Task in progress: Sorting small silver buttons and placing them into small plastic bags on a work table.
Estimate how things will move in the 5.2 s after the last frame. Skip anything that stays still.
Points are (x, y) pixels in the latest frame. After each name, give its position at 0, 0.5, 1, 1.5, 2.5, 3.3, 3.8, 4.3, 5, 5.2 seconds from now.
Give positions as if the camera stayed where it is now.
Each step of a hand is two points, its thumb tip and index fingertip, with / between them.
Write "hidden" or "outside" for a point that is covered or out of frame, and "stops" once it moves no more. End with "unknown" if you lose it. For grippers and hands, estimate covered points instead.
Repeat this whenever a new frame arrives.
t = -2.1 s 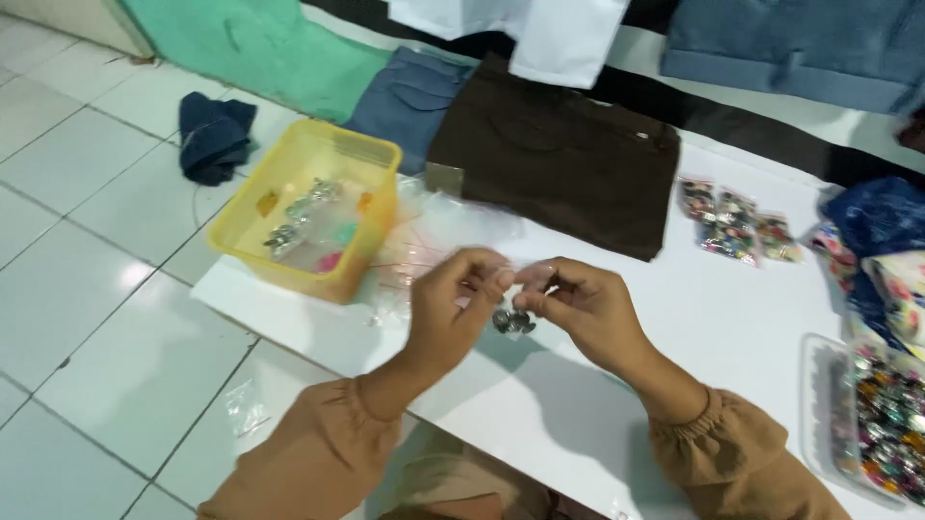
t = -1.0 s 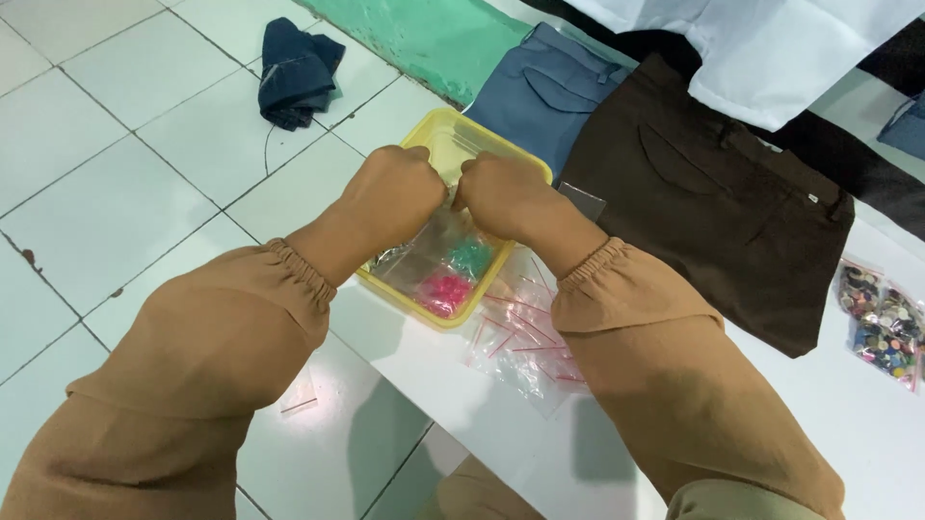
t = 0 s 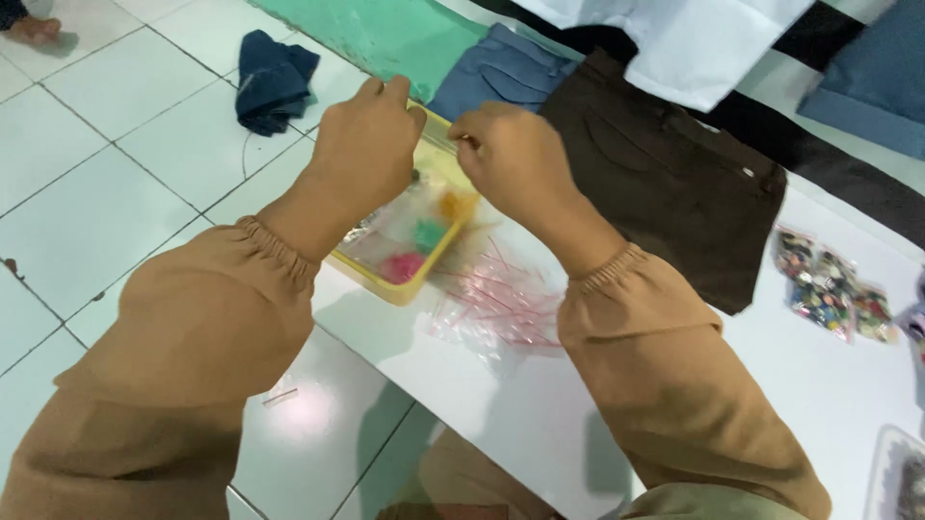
small silver button: hidden hidden hidden hidden hidden hidden hidden outside (750, 348) (747, 347)
small silver button: hidden hidden hidden hidden hidden hidden hidden outside (755, 353) (751, 352)
left hand: (388, 146)/(400, 137) (722, 331)/(709, 354) outside outside outside outside outside outside (733, 350)/(745, 346) (725, 348)/(737, 348)
right hand: (471, 141)/(456, 140) (763, 391)/(753, 371) outside outside outside outside outside outside (763, 360)/(764, 351) (762, 356)/(762, 350)

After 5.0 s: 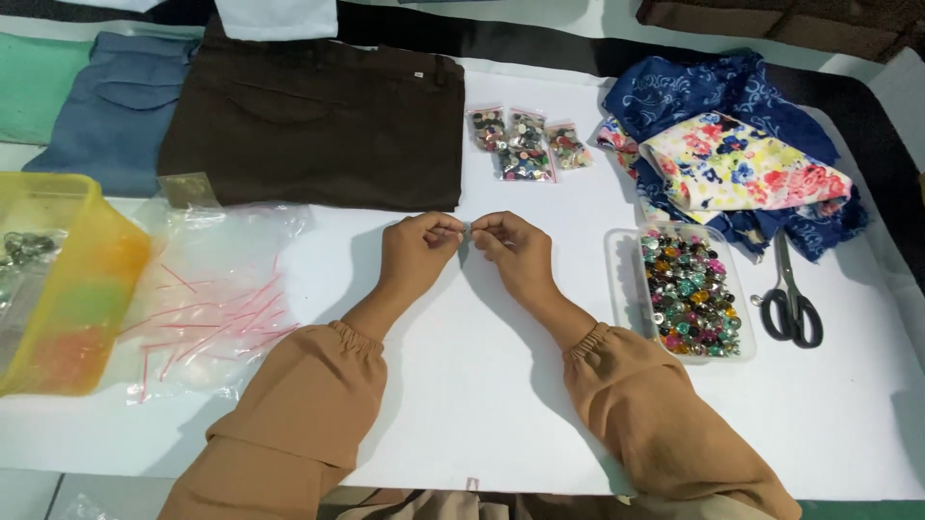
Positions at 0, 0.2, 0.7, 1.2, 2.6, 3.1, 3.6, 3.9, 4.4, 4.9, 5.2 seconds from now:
left hand: (455, 241)/(460, 232) (451, 242)/(458, 236) (459, 231)/(464, 208) (667, 277)/(679, 268) (680, 259)/(687, 257) (689, 275)/(698, 271) (678, 295)/(684, 287) (672, 280)/(680, 284) (670, 292)/(675, 285) (674, 299)/(683, 295) (674, 300)/(678, 295)
right hand: (477, 236)/(474, 228) (475, 232)/(473, 227) (493, 243)/(482, 229) (732, 248)/(724, 236) (704, 270)/(706, 264) (731, 319)/(729, 303) (711, 302)/(710, 288) (728, 282)/(721, 269) (715, 311)/(714, 296) (713, 302)/(710, 291) (716, 300)/(711, 291)

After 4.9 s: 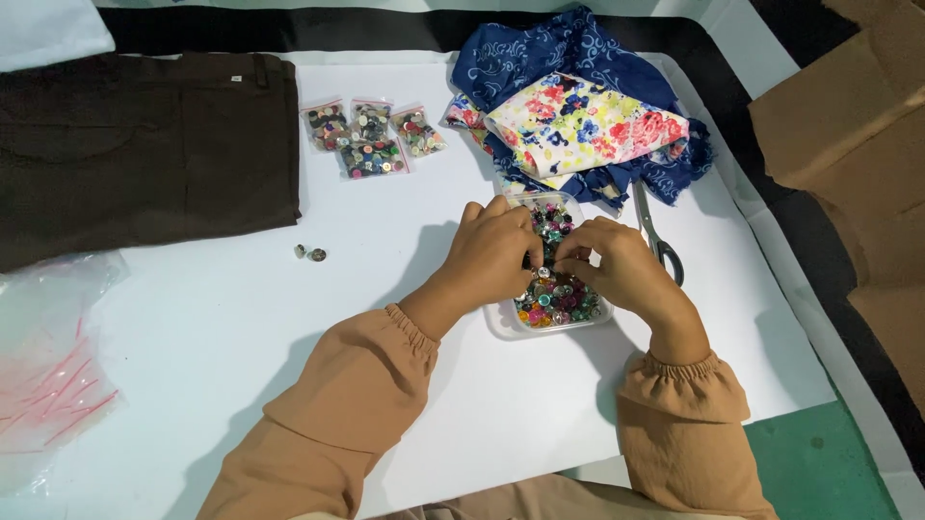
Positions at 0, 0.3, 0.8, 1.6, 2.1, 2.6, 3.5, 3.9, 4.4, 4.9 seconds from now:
small silver button: hidden hidden hidden (329, 263) (311, 254) stops
left hand: (525, 273)/(531, 268) (528, 273)/(529, 267) (534, 260)/(533, 259) (279, 260)/(283, 253) (285, 266)/(287, 247) (353, 264)/(361, 242) (538, 309)/(534, 294) (551, 312)/(548, 306) (560, 313)/(551, 318) (541, 309)/(540, 309)
right hand: (559, 268)/(553, 259) (560, 267)/(553, 258) (559, 263)/(555, 249) (333, 268)/(328, 263) (322, 257)/(316, 252) (384, 251)/(373, 237) (557, 314)/(556, 284) (579, 289)/(567, 270) (585, 306)/(579, 295) (589, 270)/(581, 259)

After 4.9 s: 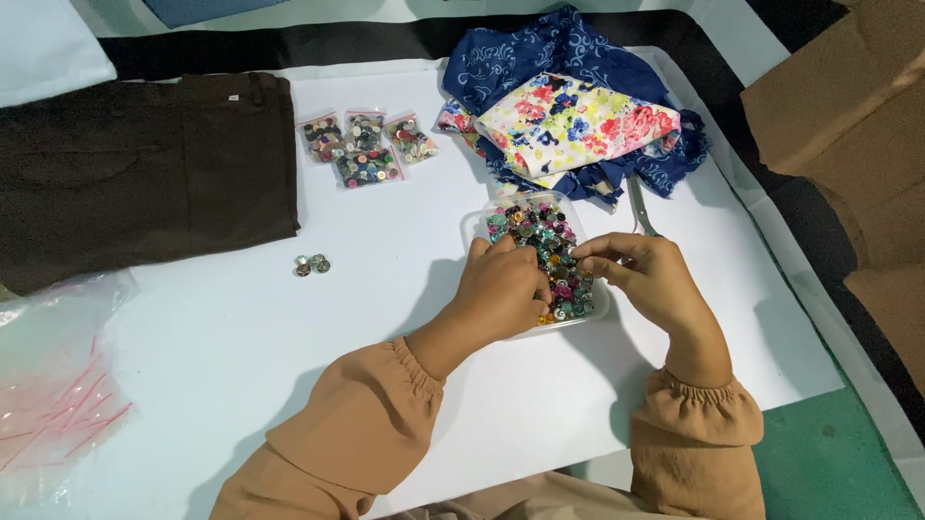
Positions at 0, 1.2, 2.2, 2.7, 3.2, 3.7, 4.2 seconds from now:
small silver button: hidden hidden hidden (514, 266) (308, 282) (305, 273) hidden
small silver button: hidden hidden hidden (546, 251) (355, 293) (324, 265) hidden
left hand: (537, 306)/(537, 307) (546, 273)/(538, 268) (535, 274)/(541, 266) (501, 271)/(513, 263) (304, 283)/(304, 279) (292, 277)/(289, 270) (290, 269)/(272, 259)
right hand: (582, 266)/(573, 255) (592, 298)/(589, 283) (573, 276)/(565, 263) (552, 257)/(546, 243) (359, 299)/(342, 296) (328, 268)/(306, 250) (322, 277)/(302, 255)

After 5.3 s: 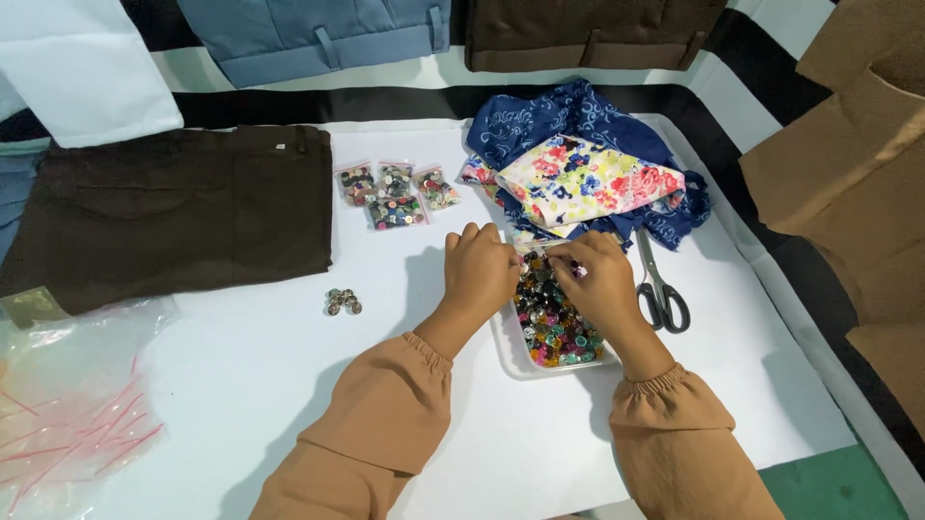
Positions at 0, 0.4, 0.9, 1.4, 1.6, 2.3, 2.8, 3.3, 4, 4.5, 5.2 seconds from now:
small clear zip bag: hidden hidden hidden hidden hidden hidden hidden hidden outside (147, 297) (271, 294)
small silver button: hidden hidden hidden (509, 279) (414, 299) (336, 318) stops
small silver button: hidden hidden hidden (560, 253) (512, 267) (346, 318) (350, 318) stops
left hand: (512, 266)/(509, 265) (517, 268)/(516, 261) (518, 269)/(516, 268) (501, 283)/(501, 283) (407, 299)/(405, 297) (321, 327)/(321, 320) (271, 327)/(260, 305) outside outside (144, 298)/(135, 296) (273, 299)/(263, 309)
right hand: (558, 261)/(550, 254) (539, 265)/(532, 257) (537, 267)/(535, 261) (562, 254)/(561, 252) (528, 261)/(530, 267) (347, 323)/(335, 319) (309, 320)/(292, 312) (32, 416)/(2, 396) outside (152, 284)/(145, 279) (270, 298)/(272, 290)

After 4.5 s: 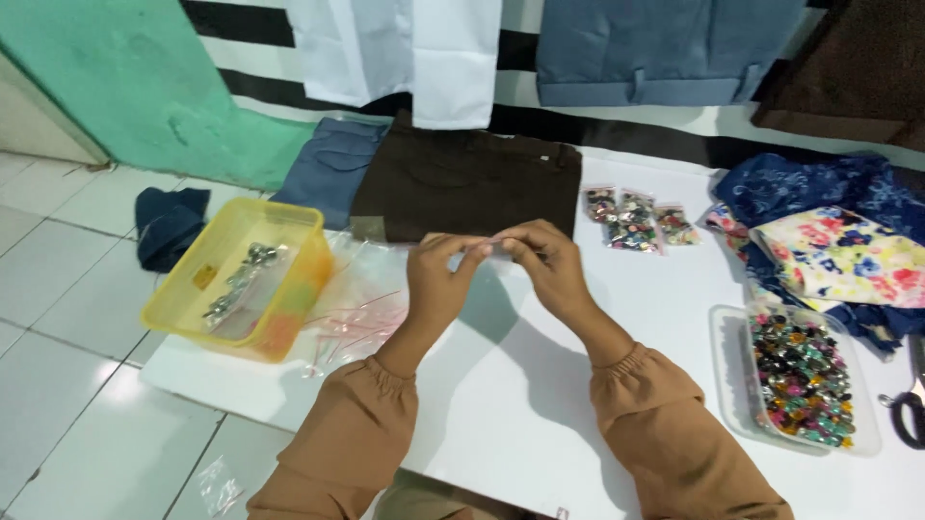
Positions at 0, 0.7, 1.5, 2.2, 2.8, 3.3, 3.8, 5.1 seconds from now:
small clear zip bag: (493, 247) (550, 274) (551, 276) (539, 270) (541, 272) (541, 277) (548, 288) (554, 294)
small silver button: (583, 318) (583, 318) (583, 318) (577, 317) (573, 317) (576, 294) (573, 275) (563, 283)
left hand: (491, 247)/(487, 243) (541, 278)/(542, 283) (551, 292)/(553, 256) (558, 283)/(544, 255) (558, 287)/(546, 256) (562, 295)/(553, 263) (573, 303)/(560, 269) (583, 307)/(570, 276)
right hand: (502, 239)/(495, 234) (555, 277)/(554, 271) (575, 275)/(573, 257) (586, 320)/(579, 314) (577, 328)/(568, 319) (586, 297)/(585, 286) (585, 277)/(585, 263) (570, 283)/(570, 270)

